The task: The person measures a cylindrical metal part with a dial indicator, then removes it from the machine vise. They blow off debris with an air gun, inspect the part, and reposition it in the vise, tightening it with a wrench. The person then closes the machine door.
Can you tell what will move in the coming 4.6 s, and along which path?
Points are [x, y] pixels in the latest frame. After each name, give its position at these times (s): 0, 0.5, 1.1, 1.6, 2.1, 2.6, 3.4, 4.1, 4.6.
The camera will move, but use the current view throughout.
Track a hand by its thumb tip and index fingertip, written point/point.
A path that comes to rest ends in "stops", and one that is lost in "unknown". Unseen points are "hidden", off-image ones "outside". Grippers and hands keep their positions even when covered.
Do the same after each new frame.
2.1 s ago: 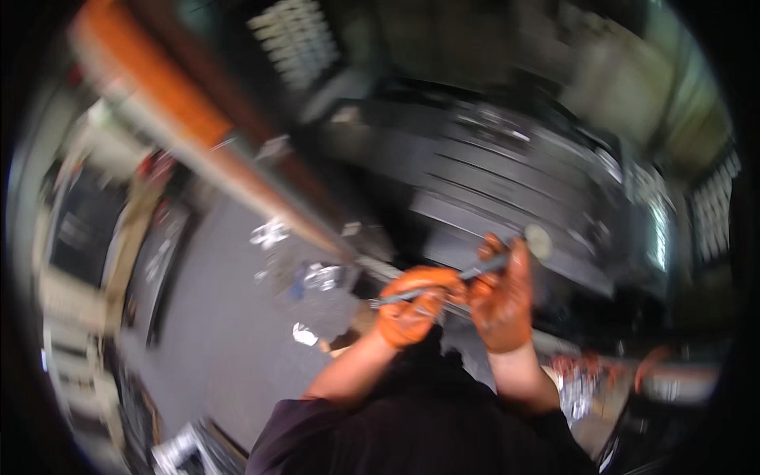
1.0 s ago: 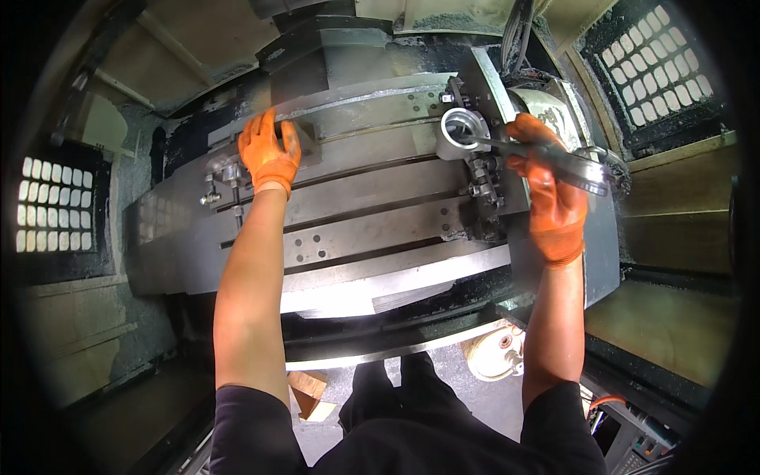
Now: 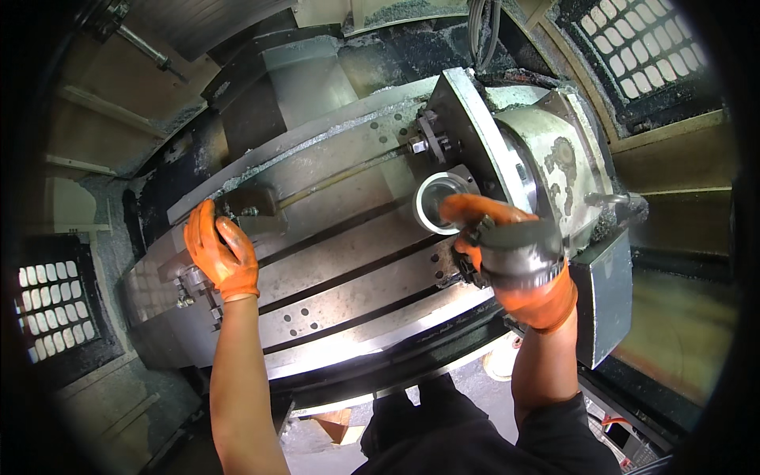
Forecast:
dial bore gauge: [505, 241] [494, 165] [488, 138] [488, 153] [492, 153] [489, 147] [487, 151] [487, 150] [484, 142]
right hand: [470, 247]/[461, 208] [467, 201]/[459, 178] [468, 188]/[460, 161] [461, 198]/[460, 178] [469, 196]/[461, 170] [461, 191]/[460, 175] [469, 203]/[464, 173] [470, 204]/[466, 174] [465, 195]/[458, 171]

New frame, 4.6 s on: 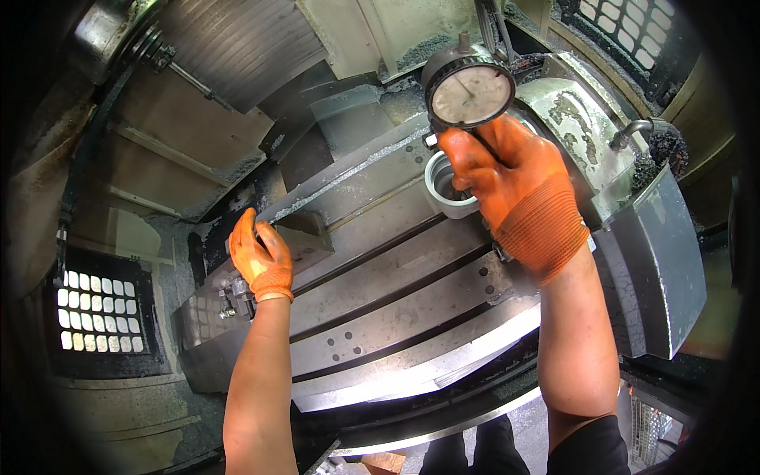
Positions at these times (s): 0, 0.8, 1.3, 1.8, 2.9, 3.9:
dial bore gauge: [468, 102] [492, 124] [481, 114] [485, 125] [504, 111] [496, 115]
right hand: [465, 157]/[456, 139] [465, 161]/[458, 139] [484, 167]/[452, 136] [449, 154]/[457, 124] [473, 139]/[471, 129] [459, 148]/[466, 126]

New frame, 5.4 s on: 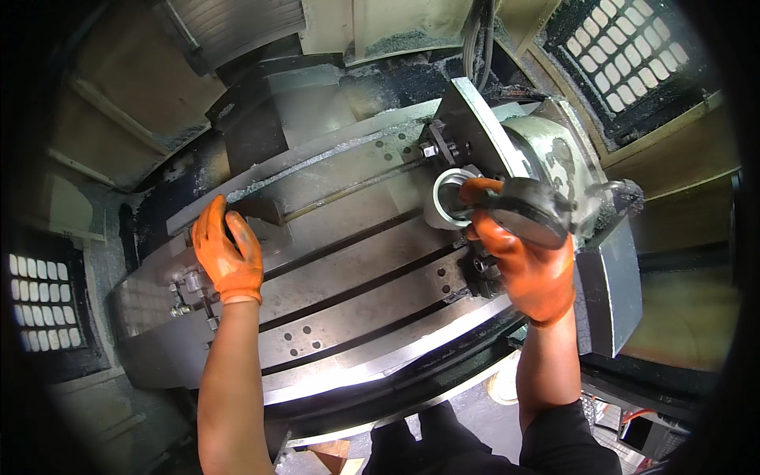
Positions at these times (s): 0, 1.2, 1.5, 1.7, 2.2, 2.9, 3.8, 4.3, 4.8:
dial bore gauge: [517, 210] [536, 262] [502, 275] [494, 261] [520, 207] [534, 162] [532, 170] [526, 169] [533, 170]
left hand: [232, 214]/[222, 199] [223, 229]/[215, 213] [225, 228]/[216, 211] [227, 228]/[217, 211] [230, 224]/[220, 208] [232, 212]/[221, 195] stops
right hand: [497, 223]/[483, 211] [494, 259]/[491, 222] [472, 271]/[464, 219] [465, 251]/[459, 201] [501, 218]/[485, 204] [510, 168]/[497, 160] [499, 199]/[497, 160] [501, 185]/[486, 169] [506, 184]/[491, 166]

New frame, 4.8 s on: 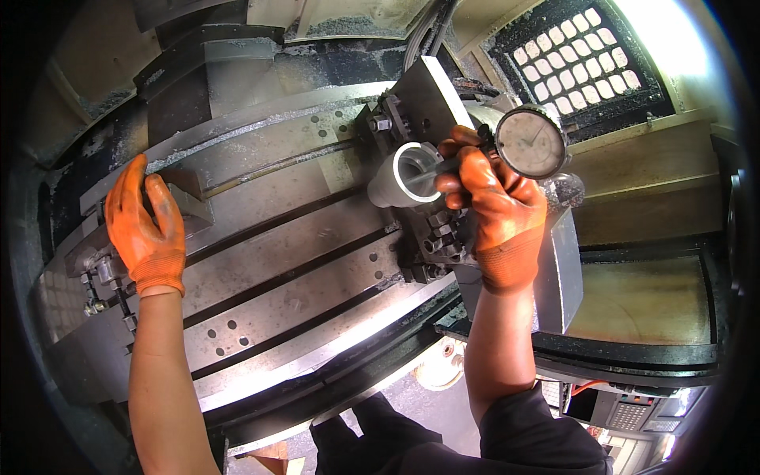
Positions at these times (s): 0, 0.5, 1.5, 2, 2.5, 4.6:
dial bore gauge: [503, 150] [504, 151] [502, 148] [566, 166] outside hidden
right hand: [477, 160]/[458, 142] [481, 163]/[457, 144] [472, 168]/[461, 137] [591, 173]/[561, 144] unknown

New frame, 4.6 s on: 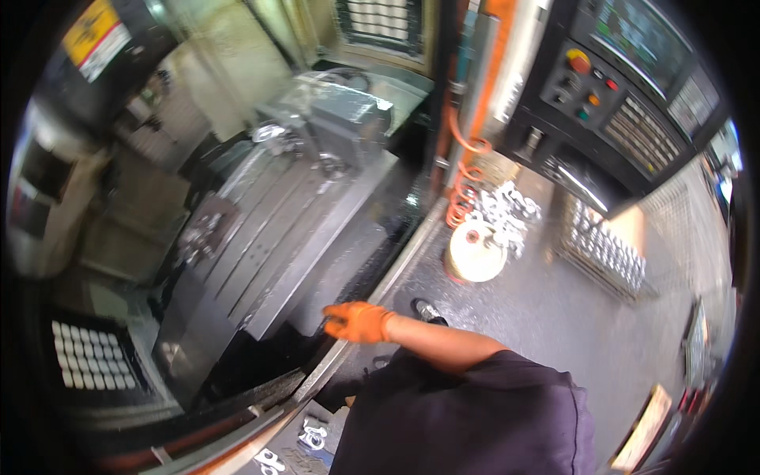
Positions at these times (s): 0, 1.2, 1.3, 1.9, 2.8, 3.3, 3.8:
T-handle socket wrench: hidden [526, 212] [407, 194] [260, 151] [268, 151] [263, 158] [230, 140]
right hand: [331, 327]/[327, 311] [534, 236]/[535, 217] [428, 232]/[422, 210] [347, 109]/[342, 93] [344, 115]/[343, 105] [346, 113]/[344, 102] [352, 112]/[347, 102]

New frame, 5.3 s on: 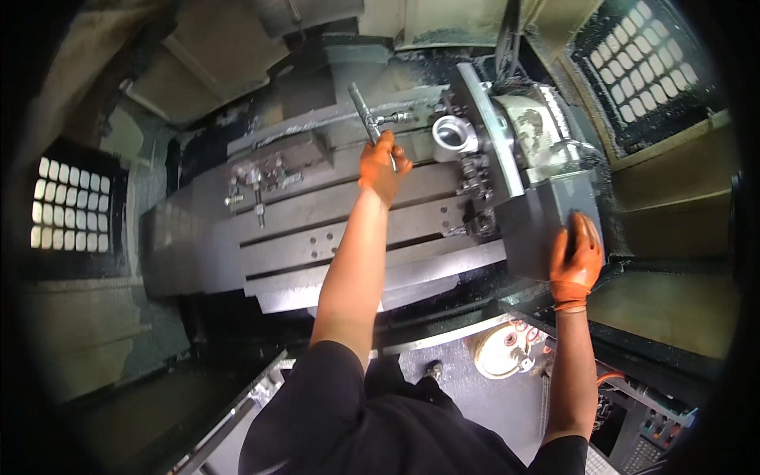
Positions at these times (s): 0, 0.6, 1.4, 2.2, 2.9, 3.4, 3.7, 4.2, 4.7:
T-handle socket wrench: [373, 123] [357, 208] [347, 213] stops
left hand: [388, 139]/[390, 143] [362, 193]/[357, 178] [426, 152]/[443, 168] [453, 160]/[446, 128] [453, 160]/[449, 133] [426, 139]/[432, 135] [431, 123]/[445, 137] [432, 126]/[441, 141] [430, 130]/[434, 147]

